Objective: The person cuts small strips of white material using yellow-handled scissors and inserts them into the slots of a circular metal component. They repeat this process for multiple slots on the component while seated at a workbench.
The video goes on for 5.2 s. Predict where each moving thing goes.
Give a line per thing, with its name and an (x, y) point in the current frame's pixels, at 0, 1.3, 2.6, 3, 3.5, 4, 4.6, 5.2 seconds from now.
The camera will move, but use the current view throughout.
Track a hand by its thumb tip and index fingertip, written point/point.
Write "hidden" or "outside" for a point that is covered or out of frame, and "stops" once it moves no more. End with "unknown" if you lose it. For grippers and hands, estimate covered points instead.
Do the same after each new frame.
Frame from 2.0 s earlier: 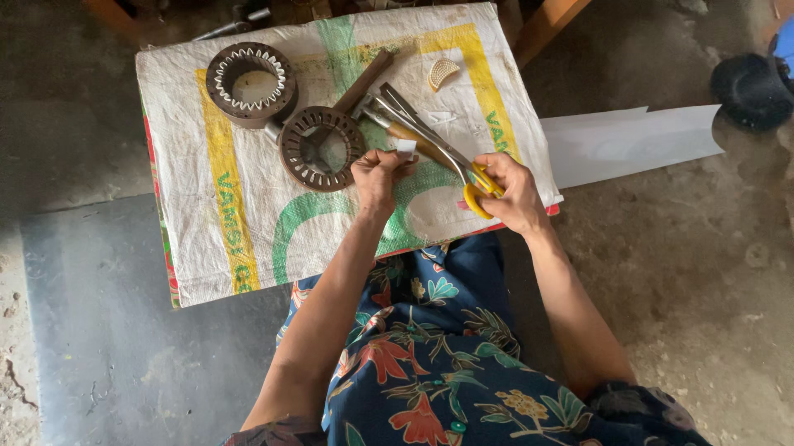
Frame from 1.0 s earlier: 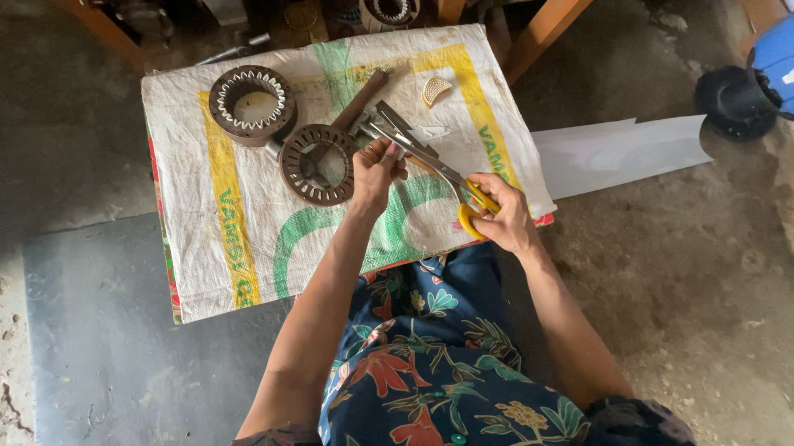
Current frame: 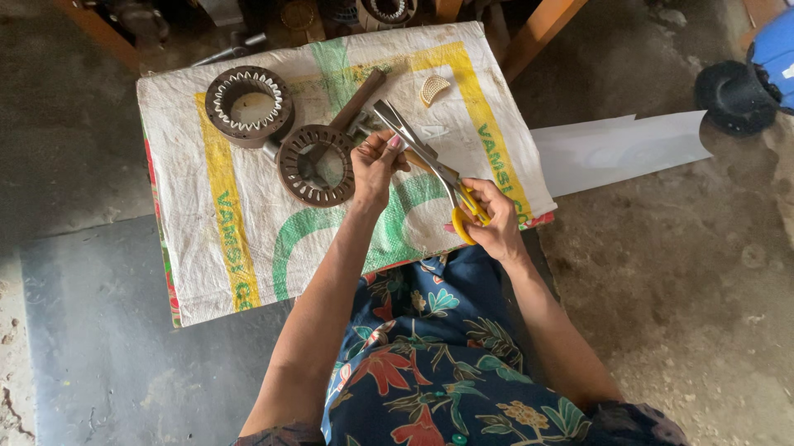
yellow-handled scissors: (445, 177) (441, 177) (438, 179) (447, 147) (459, 156) stops
small white strip: (398, 141) (403, 141) (401, 142) (395, 149) (400, 175) (405, 203) (396, 192) (400, 177)
left hand: (397, 138)/(401, 134) (400, 138)/(405, 134) (397, 139)/(400, 135) (402, 152)/(397, 146) (403, 178)/(401, 179) (406, 193)/(404, 194) (395, 186)/(391, 185) (311, 159)/(273, 140)
right hand: (458, 221)/(464, 183) (458, 218)/(457, 190) (459, 217)/(453, 191) (471, 178)/(473, 144) (423, 190)/(406, 153) (406, 203)/(398, 182) (402, 197)/(394, 178) (406, 180)/(399, 172)

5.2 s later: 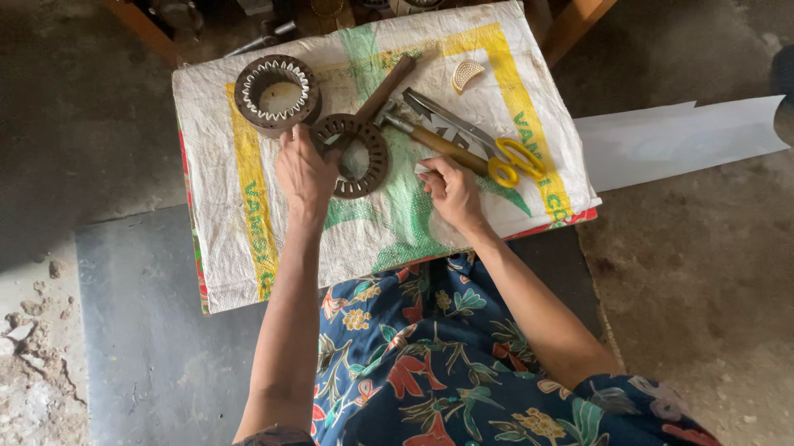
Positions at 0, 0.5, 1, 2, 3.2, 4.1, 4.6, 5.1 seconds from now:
slotted brown metal stator ring, partly lined: (347, 156) (362, 147) (377, 141) (381, 135) stops
small white strip: (422, 170) (422, 163) (421, 171) (400, 149) stops
left hand: (334, 151)/(298, 132) (369, 108)/(346, 108) (407, 99)/(397, 103) (405, 81)/(392, 105) (410, 82)/(379, 86) (407, 84)/(384, 98) (413, 85)/(388, 92) (414, 85)/(391, 97)
right hand: (428, 173)/(421, 164) (425, 169)/(420, 163) (430, 174)/(421, 165) (405, 151)/(402, 147) (403, 150)/(398, 150) (395, 154)/(406, 156) (391, 153)/(406, 154) (401, 153)/(405, 148)

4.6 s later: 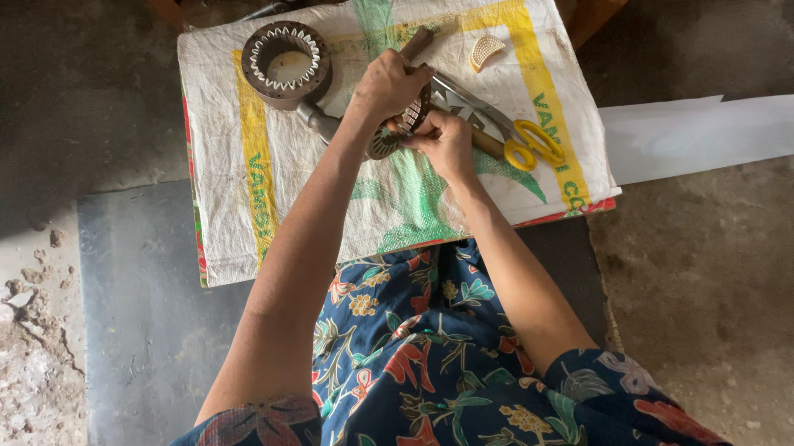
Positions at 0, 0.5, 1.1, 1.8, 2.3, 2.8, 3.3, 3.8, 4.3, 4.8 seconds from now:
left hand: (430, 70)/(404, 77) (431, 69)/(407, 81) (437, 73)/(415, 81) (424, 73)/(407, 88) (422, 85)/(418, 96) (424, 88)/(420, 98) (419, 89)/(413, 97) (424, 90)/(418, 96) (423, 93)/(421, 102) (423, 88)/(423, 96)

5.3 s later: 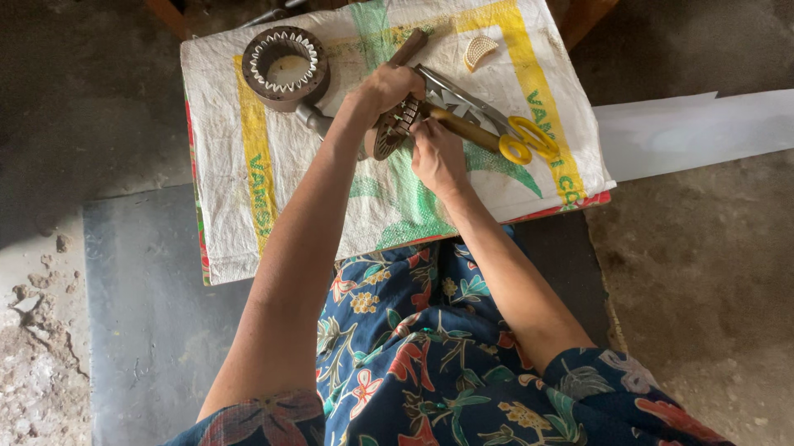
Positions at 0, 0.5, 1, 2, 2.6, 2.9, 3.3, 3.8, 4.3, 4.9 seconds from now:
yellow-handled scissors: (495, 118) (495, 118) (495, 118) (495, 118) (485, 114) (485, 121) (476, 118) (467, 130) (461, 135) (461, 136)
slotted brown metal stator ring, partly lined: (391, 123) (393, 123) (387, 117) (367, 119) stops
small white strip: (409, 129) (409, 129) (419, 132) (424, 116) (416, 107) (419, 95) stops
left hand: (418, 87)/(421, 95) (417, 94)/(422, 94) (409, 78)/(407, 86) (425, 119)/(424, 120) (422, 109)/(421, 103) (417, 98)/(421, 89) stops
right hand: (420, 134)/(417, 129) (419, 137)/(418, 127) (429, 139)/(431, 140) (431, 126)/(425, 128) (498, 140)/(502, 123) (502, 157)/(507, 120) (489, 160)/(502, 126) (463, 182)/(488, 140) (462, 184)/(485, 145) (461, 189)/(483, 146)

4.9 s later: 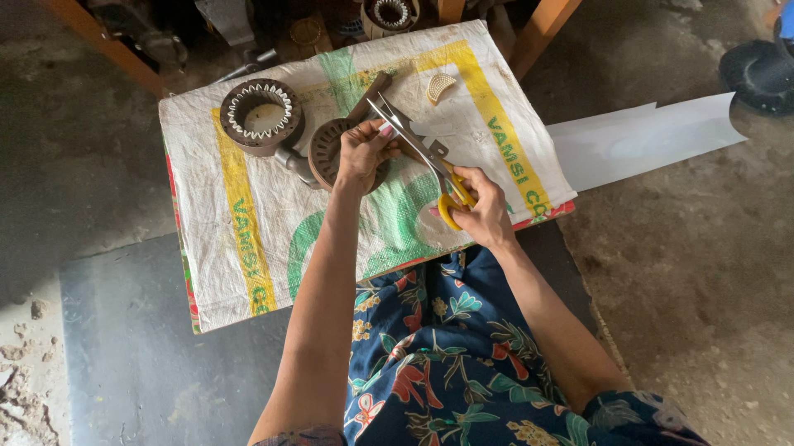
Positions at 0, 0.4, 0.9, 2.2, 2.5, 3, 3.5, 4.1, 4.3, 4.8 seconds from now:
yellow-handled scissors: (433, 162) (434, 163) (431, 163) (431, 161) (431, 162) (433, 162) (435, 162) (455, 142) (456, 144) (468, 151)
small white strip: (388, 129) (389, 128) (391, 127) (390, 126) (390, 127) (390, 127) (392, 126) (397, 128) (396, 128) (406, 134)
right hand: (439, 211)/(454, 169) (435, 212)/(453, 171) (439, 208)/(452, 172) (449, 201)/(448, 176) (448, 201)/(448, 176) (449, 201)/(448, 176) (452, 201)/(451, 175) (473, 176)/(477, 143) (480, 175)/(475, 147) (406, 155)/(414, 117)

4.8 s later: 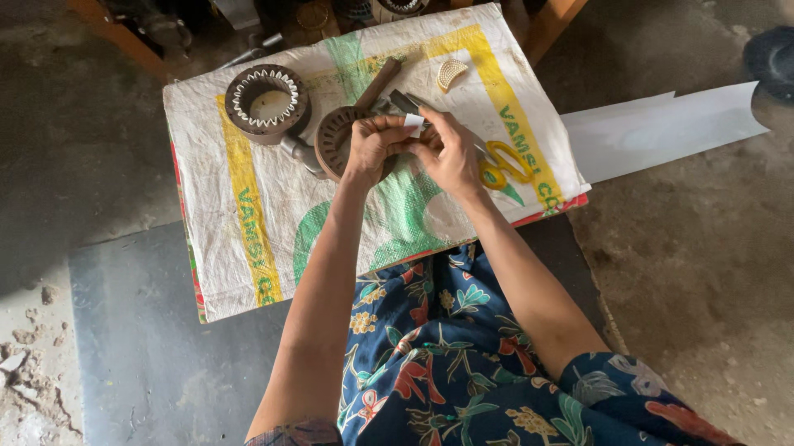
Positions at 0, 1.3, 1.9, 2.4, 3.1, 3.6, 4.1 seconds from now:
slotted brown metal stator ring, partly lined: (352, 145) (366, 141) (373, 129) stops
small white strip: (413, 125) (401, 151) (399, 156) (386, 151) (382, 148) stops
left hand: (407, 129)/(410, 123) (343, 115)/(345, 96) (417, 93)/(381, 96) (406, 88)/(379, 98) stops
right hand: (413, 147)/(422, 108) (408, 152)/(408, 149) (406, 152)/(404, 150) (391, 149)/(388, 146) (385, 151)/(386, 149) stops

